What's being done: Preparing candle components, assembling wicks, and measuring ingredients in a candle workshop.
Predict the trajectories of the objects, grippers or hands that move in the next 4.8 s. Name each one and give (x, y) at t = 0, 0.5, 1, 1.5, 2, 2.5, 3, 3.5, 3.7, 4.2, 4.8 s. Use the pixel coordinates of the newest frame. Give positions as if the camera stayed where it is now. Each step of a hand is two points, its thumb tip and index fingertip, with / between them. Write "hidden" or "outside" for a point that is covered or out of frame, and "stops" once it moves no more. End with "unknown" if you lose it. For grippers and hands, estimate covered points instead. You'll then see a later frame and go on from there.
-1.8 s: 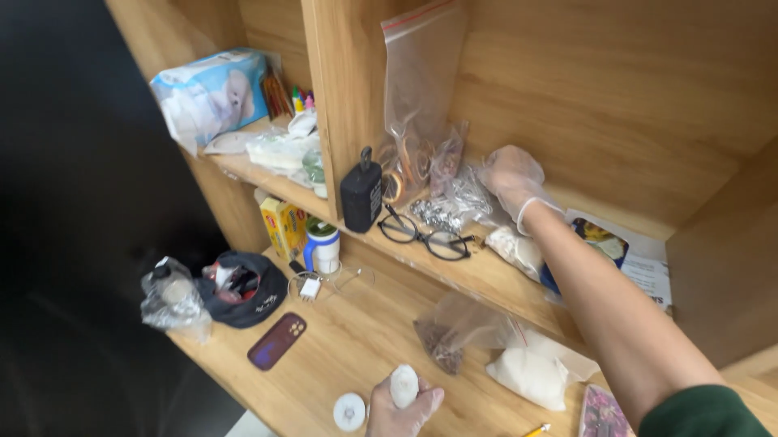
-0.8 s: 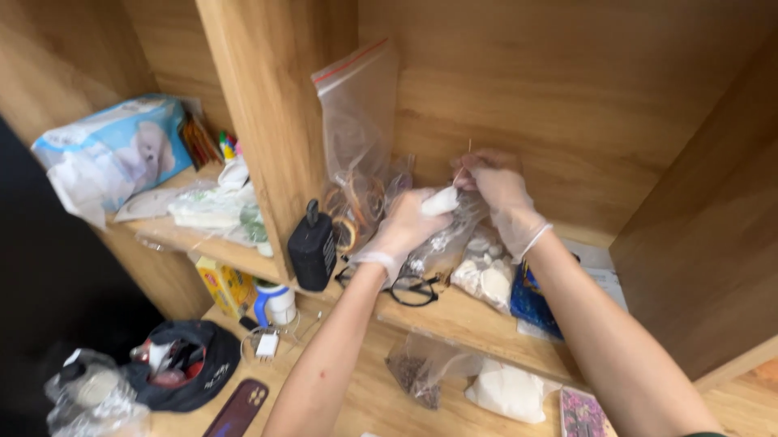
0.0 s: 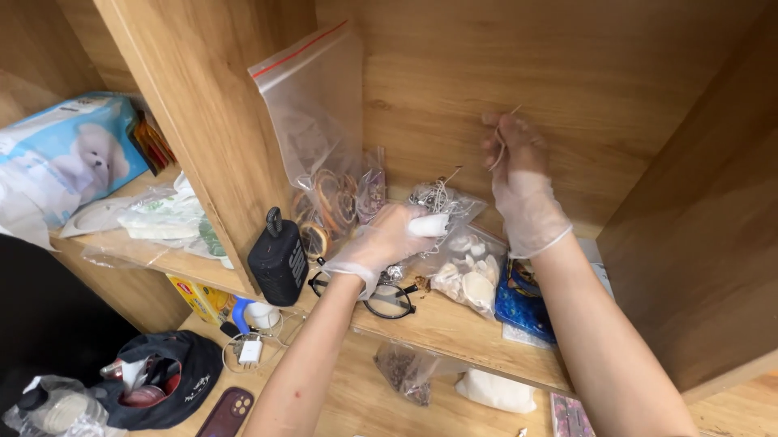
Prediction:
white cone-shaped silicone mold: (428, 226) (452, 200) outside outside outside outside outside outside outside outside outside
candle wick with metal tab: (502, 140) (558, 213) outside outside outside outside outside hidden hidden hidden outside
left hand: (435, 244)/(432, 228) (511, 222)/(506, 212) outside outside outside outside outside outside outside outside outside
right hand: (507, 119)/(500, 122) (565, 225)/(534, 236) outside outside outside outside outside outside outside outside outside

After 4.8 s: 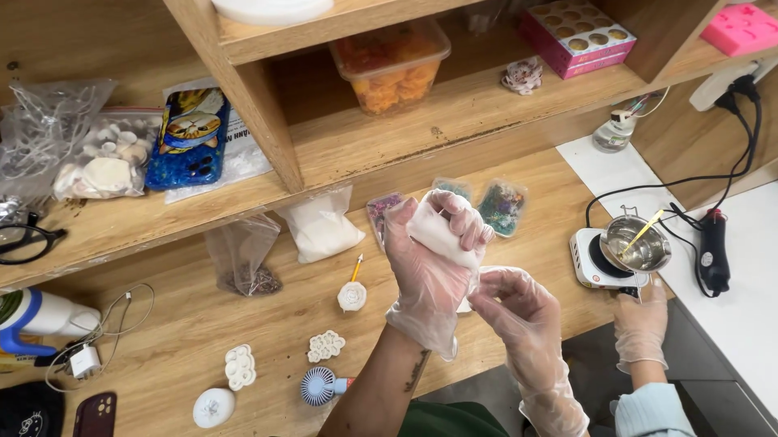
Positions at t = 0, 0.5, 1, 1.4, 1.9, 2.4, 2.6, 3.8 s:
white cone-shaped silicone mold: (441, 235) (453, 242) (456, 250) (457, 251) (450, 252) (460, 256) (468, 266) (443, 238)
candle wick with metal tab: (475, 278) (483, 274) (486, 283) (490, 283) (489, 286) (489, 283) (486, 295) (484, 268)
left hand: (406, 200)/(449, 211) (424, 212)/(459, 220) (434, 218)/(466, 224) (434, 219)/(467, 226) (424, 218)/(462, 228) (414, 222)/(483, 240) (432, 238)/(499, 256) (411, 211)/(448, 217)
right hand: (476, 302)/(479, 283) (485, 283)/(494, 263) (492, 292)/(490, 282) (498, 292)/(493, 287) (502, 295)/(498, 289) (503, 290)/(497, 282) (497, 293)/(490, 284) (511, 266)/(501, 265)

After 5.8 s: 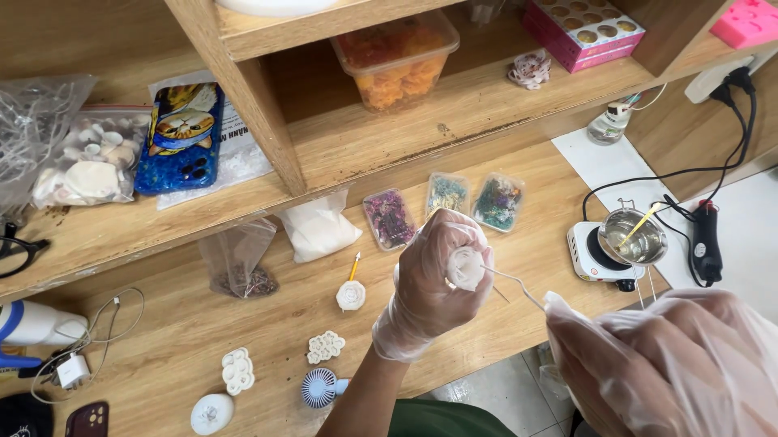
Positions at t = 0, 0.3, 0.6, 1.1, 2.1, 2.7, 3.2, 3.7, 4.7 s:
white cone-shaped silicone mold: (466, 268) (474, 273) (451, 257) (447, 253) (421, 107) (410, 94) (408, 107) stops
candle wick with metal tab: hidden hidden (536, 274) (478, 214) hidden hidden hidden (431, 191) (490, 310)
left hand: (490, 249)/(475, 242) (495, 254)/(482, 244) (487, 252)/(470, 239) (478, 264)/(493, 247) (453, 134)/(412, 105) (434, 114)/(398, 53) (428, 187)/(414, 144) (420, 208)/(436, 242) (498, 291)/(478, 317)

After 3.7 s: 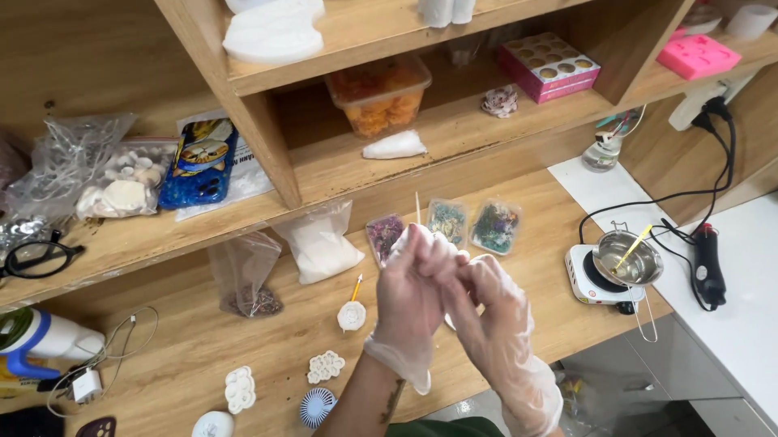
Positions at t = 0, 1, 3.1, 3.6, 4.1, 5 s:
candle wick with metal tab: (418, 212) (476, 323) (534, 420) outside outside outside
left hand: (407, 226)/(422, 257) (479, 302)/(462, 327) (546, 414)/(541, 417) outside outside outside
right hand: (448, 280)/(457, 279) (462, 336)/(465, 340) unknown

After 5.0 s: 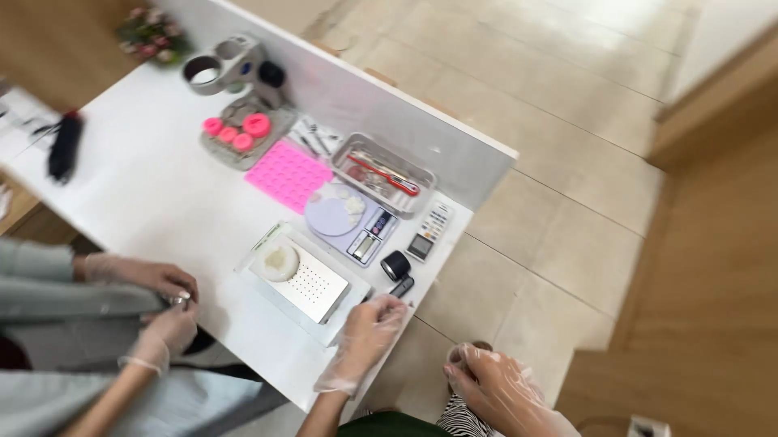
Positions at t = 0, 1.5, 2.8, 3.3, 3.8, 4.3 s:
candle wick with metal tab: (399, 307) (415, 416) outside outside outside outside
left hand: (403, 311)/(403, 310) (428, 418)/(418, 414) outside outside outside outside
right hand: (449, 370)/(453, 365) (472, 333)/(449, 312) outside outside outside outside

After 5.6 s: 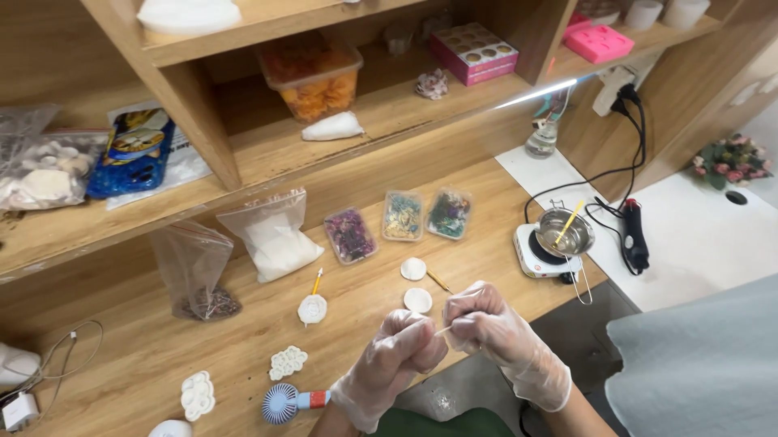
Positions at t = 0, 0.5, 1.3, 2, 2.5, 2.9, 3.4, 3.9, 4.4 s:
candle wick with metal tab: (442, 330) (442, 299) (448, 353) (437, 382) hidden hidden hidden hidden hidden
wooden drawer: hidden hidden hidden hidden (327, 423) (319, 417) outside outside (313, 424)
left hand: (429, 324)/(416, 354) (432, 297)/(432, 283) (444, 333)/(434, 366) (310, 430)/(315, 433) (365, 409)/(366, 409) (365, 398)/(366, 403) outside outside (358, 394)/(367, 390)
right hand: (456, 328)/(461, 341) (437, 305)/(432, 315) (459, 354)/(469, 380) (438, 377)/(438, 392) outside (423, 354)/(420, 339) (389, 311)/(391, 308) (523, 220)/(522, 222) (571, 259)/(569, 253)

